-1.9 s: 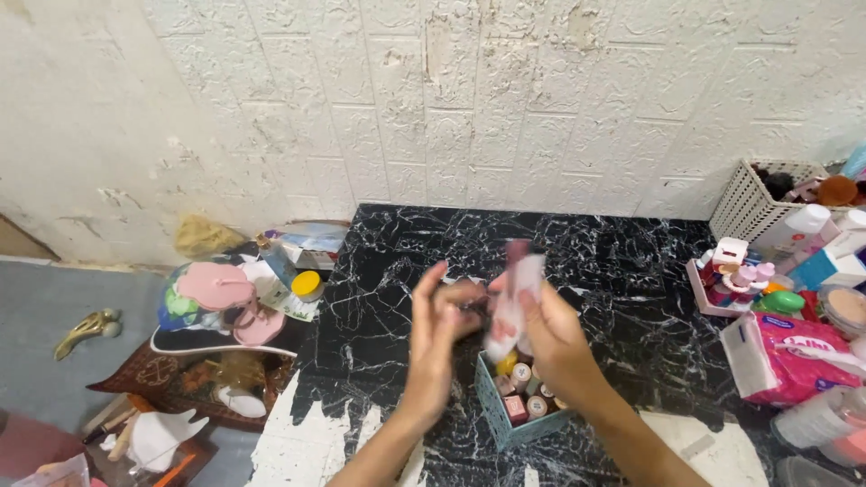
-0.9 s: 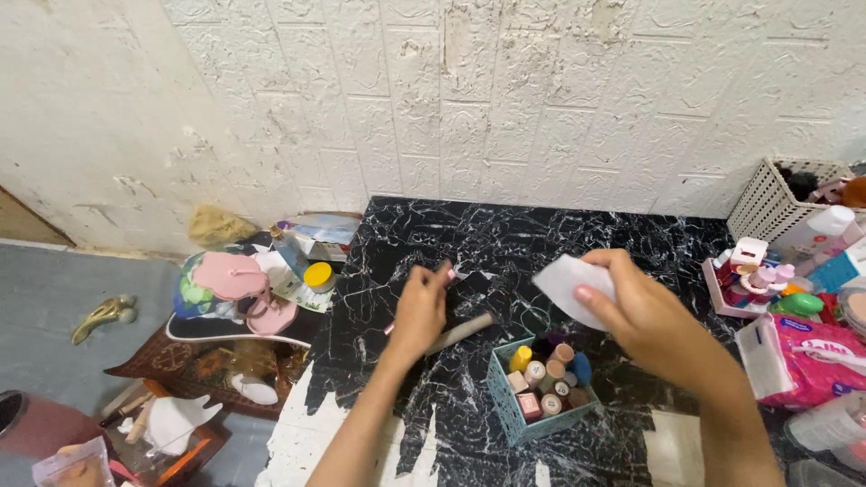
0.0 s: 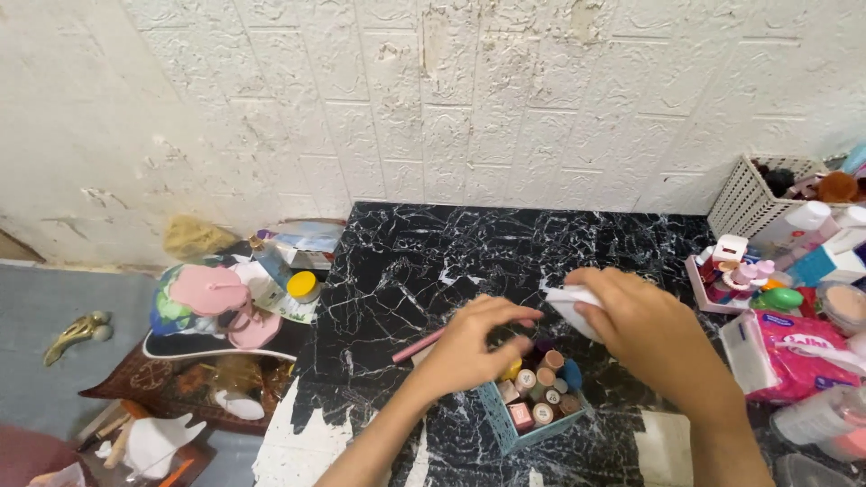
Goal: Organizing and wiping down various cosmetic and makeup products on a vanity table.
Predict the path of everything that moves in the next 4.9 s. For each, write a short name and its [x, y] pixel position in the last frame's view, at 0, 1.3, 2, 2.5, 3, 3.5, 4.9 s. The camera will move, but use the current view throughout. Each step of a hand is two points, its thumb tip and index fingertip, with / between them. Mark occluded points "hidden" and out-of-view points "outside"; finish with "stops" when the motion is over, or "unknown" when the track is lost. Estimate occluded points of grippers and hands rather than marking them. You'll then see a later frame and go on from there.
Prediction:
white wipe: [574, 307] [489, 295] [548, 274] [521, 246] [514, 267] [506, 292] [568, 265]
purple-capped lip gloss: [533, 356] [477, 265] [542, 293] [505, 326] [496, 307] [487, 288] hidden
left hand: [525, 344]/[537, 317] [461, 253]/[492, 234] [547, 307]/[543, 284] [492, 267]/[518, 263] [478, 273]/[523, 248] [495, 285]/[457, 231] [525, 366]/[550, 343]
right hand: [580, 305]/[578, 279] [485, 345]/[479, 318] [563, 296]/[560, 261] [517, 313]/[505, 284] [513, 322]/[512, 266] [522, 346]/[511, 304] [575, 274]/[576, 255]

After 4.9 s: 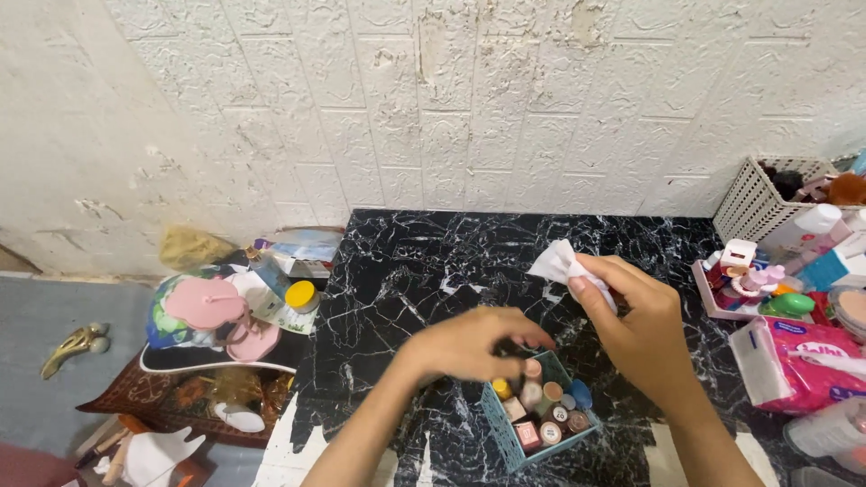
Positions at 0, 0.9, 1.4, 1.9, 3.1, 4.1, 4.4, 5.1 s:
white wipe: [568, 269] [568, 267] [509, 290] [552, 254] [557, 282] [535, 318] [540, 295] [559, 285]
peach-pink makeup tube: [532, 371] [539, 376] [486, 309] [535, 306] [543, 313] [490, 276] [443, 284] [423, 332]
left hand: [526, 373]/[551, 349] [534, 388]/[549, 373] [467, 261]/[493, 266] [534, 296]/[552, 303] [547, 309]/[547, 304] [506, 278]/[498, 247] [446, 303]/[442, 286] [502, 390]/[515, 372]
right hand: [576, 278]/[577, 259] [575, 276]/[576, 255] [509, 348]/[507, 335] [581, 287]/[564, 250] [591, 295]/[594, 285] [525, 320]/[517, 298] [558, 304]/[554, 283] [568, 292]/[568, 271]

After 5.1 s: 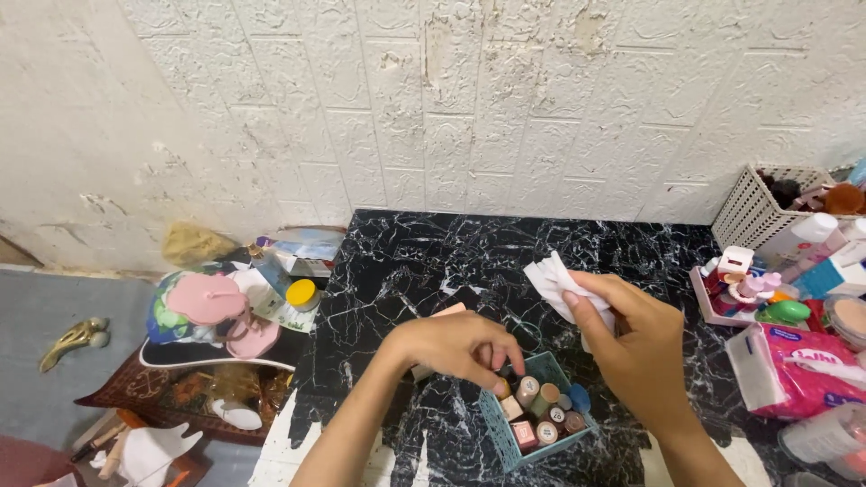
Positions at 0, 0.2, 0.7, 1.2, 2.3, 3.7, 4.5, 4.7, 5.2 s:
white wipe: [563, 287] [564, 284] [515, 330] [518, 335] [625, 260] [609, 281] [610, 281] [580, 289] [508, 334]
gray makeup pen with black cap: hidden [521, 363] [495, 290] [493, 249] [576, 310] [416, 322] stops
beige makeup tube: [526, 391] [526, 391] [526, 391] [526, 391] [526, 391] [526, 391] [538, 375] [541, 371] [487, 286]
left hand: [503, 391]/[517, 373] [520, 359]/[522, 349] [496, 279]/[499, 276] [513, 285]/[525, 266] [546, 337]/[563, 311] [511, 348]/[527, 327] [533, 379]/[535, 368] [525, 369]/[532, 348] [471, 269]/[446, 247]
right hand: [572, 294]/[572, 272] [576, 292]/[576, 269] [532, 320]/[511, 300] [530, 318]/[518, 302] [634, 275]/[623, 249] [608, 270]/[620, 258] [599, 272]/[609, 258] [575, 282]/[576, 264] [511, 327]/[491, 305]

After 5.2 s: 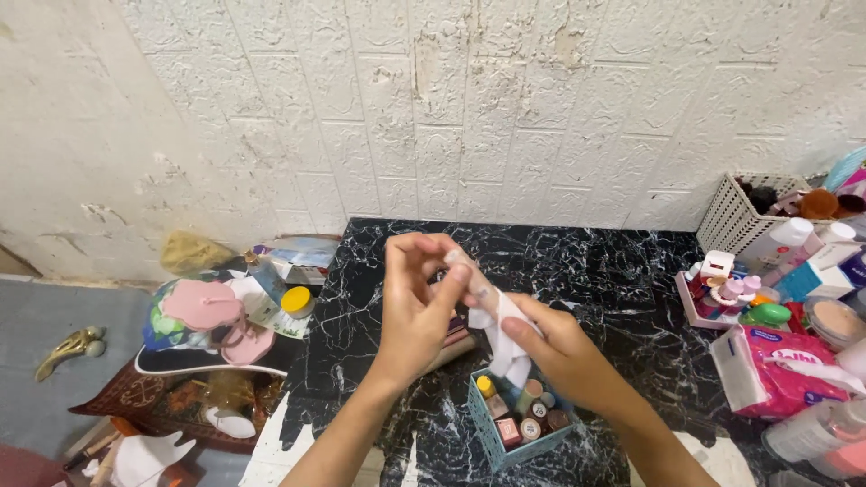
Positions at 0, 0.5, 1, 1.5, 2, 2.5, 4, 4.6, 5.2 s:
white wipe: [502, 334] [528, 341] [524, 302] [492, 282] [512, 294] [500, 323] [556, 287] stops
beige makeup tube: [474, 281] [497, 318] [506, 315] [487, 347] [444, 285] [453, 262] [399, 309] stops
left hand: [463, 270]/[439, 249] [495, 281]/[510, 253] [516, 310]/[491, 253] [450, 270]/[500, 263] [419, 263]/[435, 258] [458, 258]/[455, 242] [478, 384]/[501, 359] [533, 370]/[516, 357] [506, 409]/[530, 380]
right hand: [505, 327]/[485, 307] [527, 308]/[520, 315] [536, 312]/[532, 286] [476, 337]/[461, 310] [535, 304]/[502, 292] [516, 320]/[507, 311] [566, 292]/[560, 272] [569, 289]/[565, 270] [572, 289]/[566, 271]

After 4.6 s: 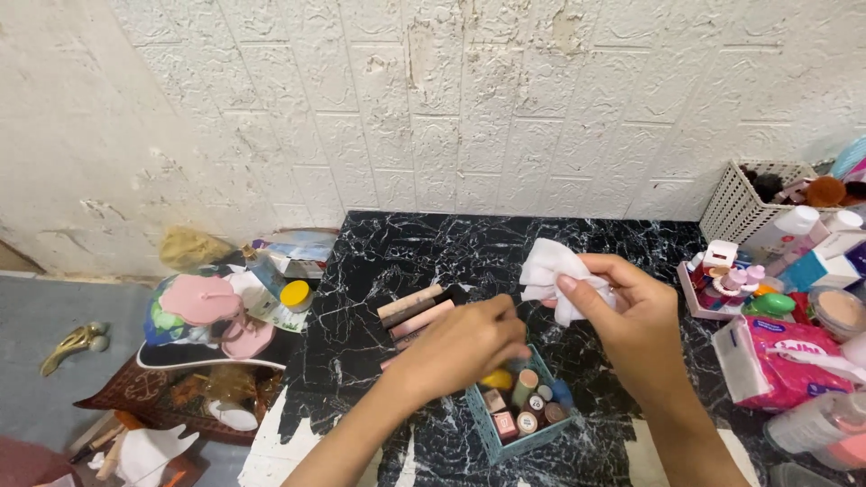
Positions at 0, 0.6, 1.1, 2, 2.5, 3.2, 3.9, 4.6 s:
white wipe: [556, 276] [557, 277] [556, 256] [444, 288] [413, 287] [475, 286] [389, 308] [472, 280]
light green makeup tube: [524, 386] [524, 386] [491, 346] [446, 383] [431, 348] [427, 288] [399, 279] [449, 304]
left hand: [529, 363]/[512, 350] [502, 402]/[527, 373] [438, 286]/[458, 290] [440, 306]/[473, 323] [421, 291]/[448, 275] [436, 296]/[435, 272] [371, 290]/[419, 262] [444, 295]/[457, 280]
right hand: [565, 281]/[562, 262] [568, 281]/[563, 263] [569, 270]/[555, 251] [447, 308]/[442, 274] [419, 331]/[424, 277] [477, 279]/[476, 259] [411, 328]/[377, 302] [477, 282]/[472, 263]

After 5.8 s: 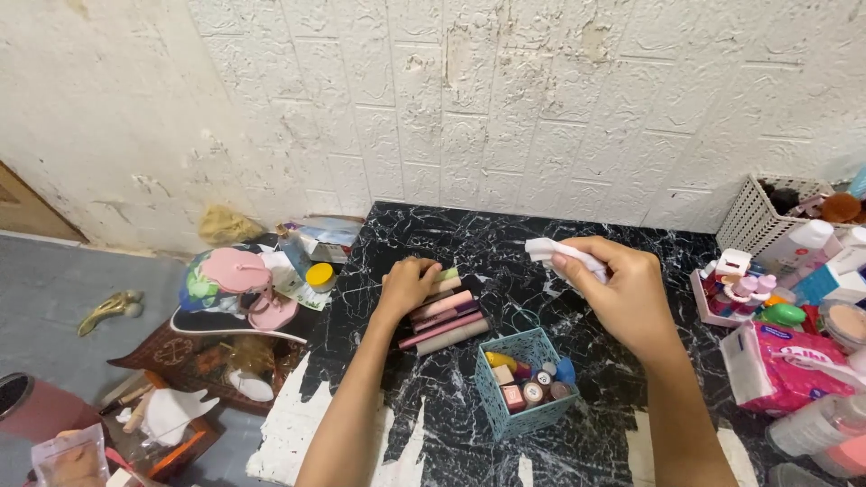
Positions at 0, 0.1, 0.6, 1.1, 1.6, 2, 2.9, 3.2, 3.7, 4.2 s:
white wipe: [563, 254] [563, 255] [570, 254] [567, 257] [568, 256] [566, 258] [562, 259] [514, 265] [493, 267] [521, 268]
red lip balm with yellow cap: [506, 363] [506, 363] [506, 363] [506, 363] [506, 363] [506, 363] [541, 350] [488, 286] [499, 291] [507, 293]
left hand: [438, 267]/[436, 266] [438, 266]/[436, 265] [489, 336]/[505, 322] [503, 369]/[519, 357] [506, 364]/[536, 340] [511, 368]/[532, 346] [535, 339]/[535, 324] [469, 255]/[488, 262] [479, 264]/[504, 274] [500, 274]/[511, 287]
right hand: [558, 261]/[560, 245] [557, 261]/[560, 245] [564, 259]/[567, 242] [561, 262]/[564, 246] [562, 261]/[564, 245] [561, 264]/[563, 246] [582, 251]/[566, 237] [516, 293]/[507, 281] [502, 294]/[490, 280] [524, 272]/[517, 252]

